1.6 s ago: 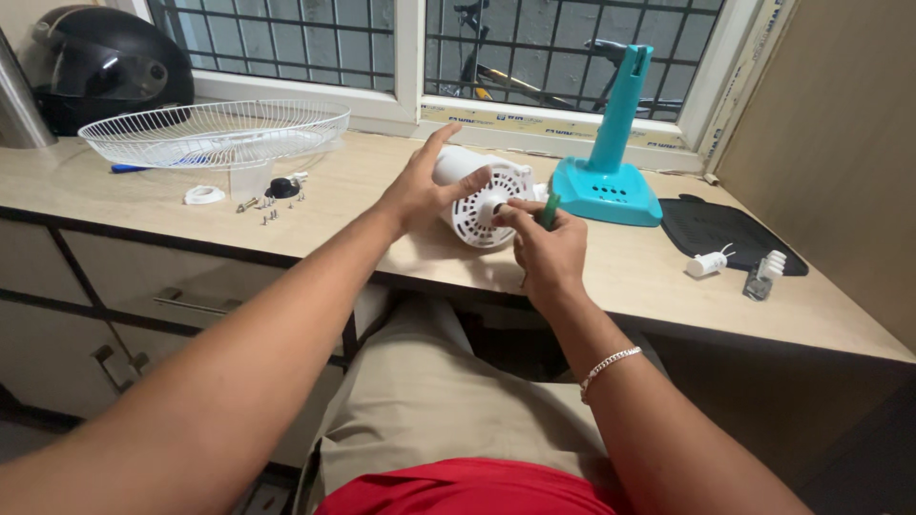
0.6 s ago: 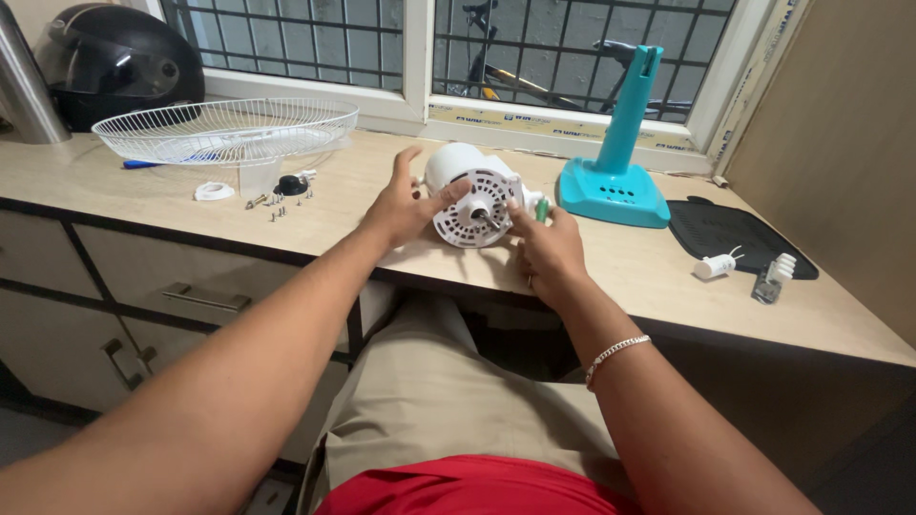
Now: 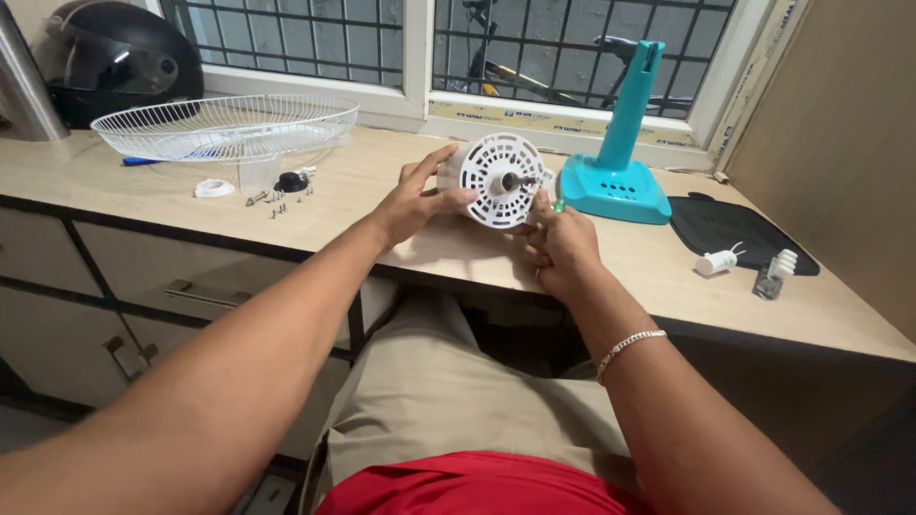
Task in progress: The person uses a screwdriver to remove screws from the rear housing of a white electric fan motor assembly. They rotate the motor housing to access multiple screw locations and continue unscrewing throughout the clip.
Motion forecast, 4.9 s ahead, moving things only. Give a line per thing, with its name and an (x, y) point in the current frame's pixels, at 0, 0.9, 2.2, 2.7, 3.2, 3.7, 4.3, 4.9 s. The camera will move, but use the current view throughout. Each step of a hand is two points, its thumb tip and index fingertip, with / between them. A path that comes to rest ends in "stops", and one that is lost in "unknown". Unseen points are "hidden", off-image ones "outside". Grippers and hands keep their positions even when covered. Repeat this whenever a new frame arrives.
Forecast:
white fan motor housing: (492, 180) (489, 171) (481, 165) stops
green screwdriver: (557, 209) (576, 210) (544, 202) (533, 184) (530, 183) (525, 177) (523, 170) (518, 164)
left hand: (470, 196)/(457, 146) (469, 178)/(443, 141) (464, 169)/(440, 142) stops
right hand: (544, 190)/(529, 210) (574, 189)/(561, 202) (561, 179)/(538, 198) (534, 161)/(527, 178) (527, 161)/(520, 177) (513, 160)/(518, 171) (510, 154)/(514, 165) (517, 163)/(529, 147)

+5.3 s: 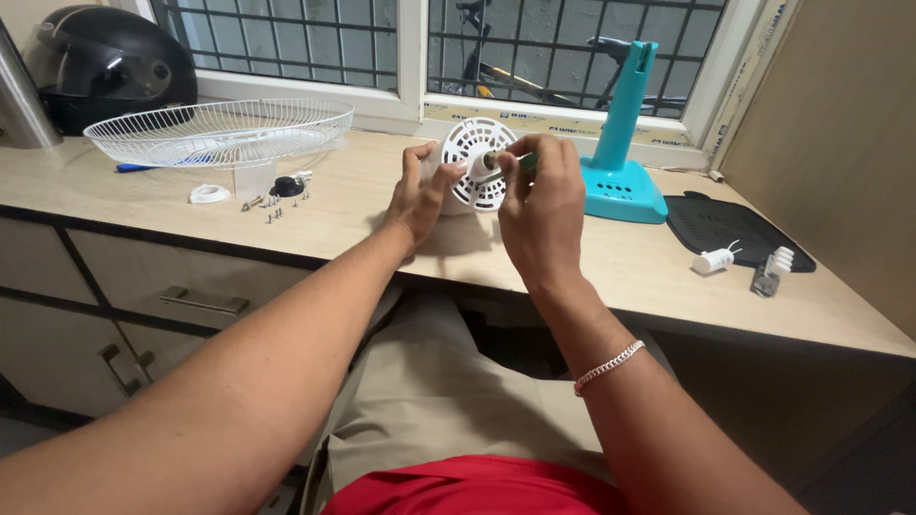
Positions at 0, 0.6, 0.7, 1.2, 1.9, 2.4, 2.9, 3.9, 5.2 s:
right hand: (501, 153)/(517, 148) (495, 156)/(513, 139) (501, 158)/(515, 133) (501, 154)/(513, 120) (500, 147)/(523, 133) (491, 145)/(520, 142) (498, 144)/(518, 130) (503, 144)/(514, 117) (513, 155)/(515, 119)

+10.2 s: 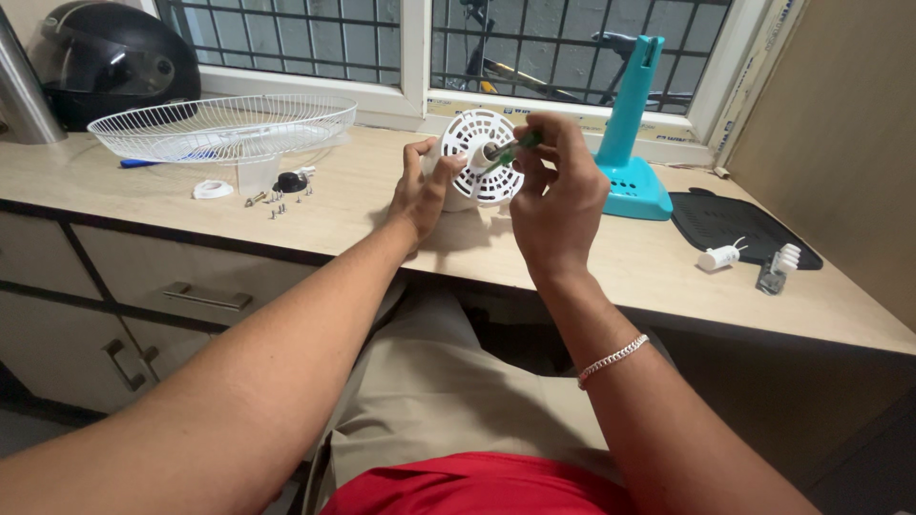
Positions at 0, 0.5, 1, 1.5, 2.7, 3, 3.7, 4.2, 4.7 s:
right hand: (525, 148)/(529, 112) (521, 147)/(519, 116) (518, 142)/(515, 111) (518, 145)/(524, 107) (502, 143)/(507, 112) (514, 148)/(509, 112) (508, 142)/(515, 113) (511, 147)/(518, 106) (512, 147)/(520, 102)

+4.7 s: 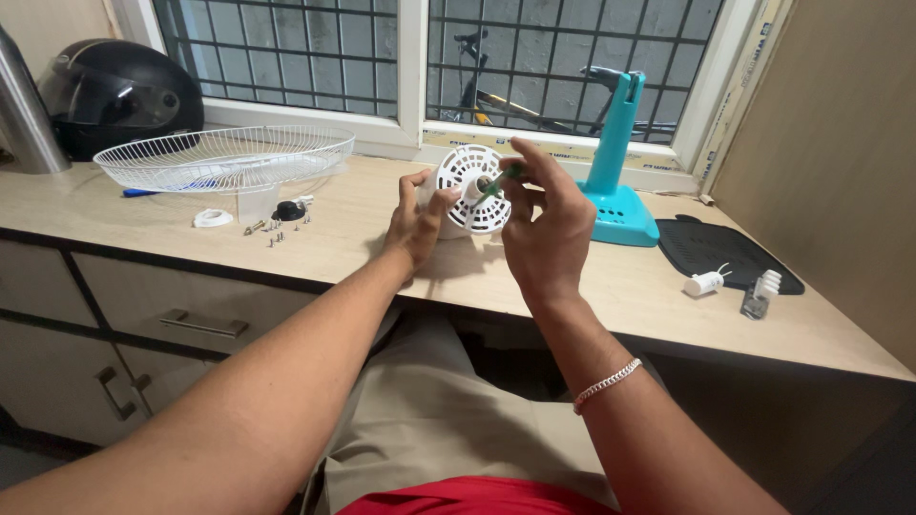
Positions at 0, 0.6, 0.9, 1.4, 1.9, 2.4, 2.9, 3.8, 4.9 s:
green screwdriver: (494, 186) (499, 191) (513, 215) (509, 241) (498, 247) (474, 238) (469, 263) (489, 210) (506, 220)
right hand: (505, 180)/(512, 140) (506, 187)/(509, 162) (498, 209)/(505, 206) (488, 229)/(494, 227) (481, 230)/(490, 243) (464, 234)/(472, 253) (464, 241)/(465, 254) (476, 210)/(484, 208) (491, 223)/(499, 225)

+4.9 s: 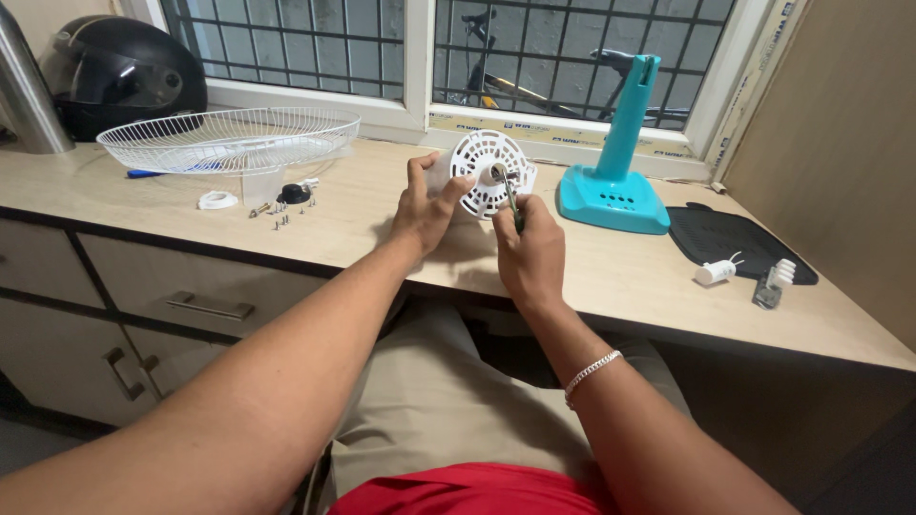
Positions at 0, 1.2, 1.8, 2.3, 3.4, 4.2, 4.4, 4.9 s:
green screwdriver: (514, 205) (537, 208) (511, 212) (508, 216) (503, 211) (501, 219) (505, 224) (555, 219)
left hand: (471, 184)/(433, 157) (473, 202)/(450, 194) (487, 216)/(490, 218) (419, 224)/(421, 231) (273, 223)/(262, 223) (476, 187)/(422, 159) (500, 197)/(436, 166) (462, 210)/(442, 169)
right hand: (499, 207)/(506, 210) (522, 215)/(527, 232) (499, 212)/(499, 235) (487, 218)/(490, 233) (481, 219)/(483, 227) (479, 224)/(478, 232) (482, 223)/(481, 236) (536, 204)/(532, 210)

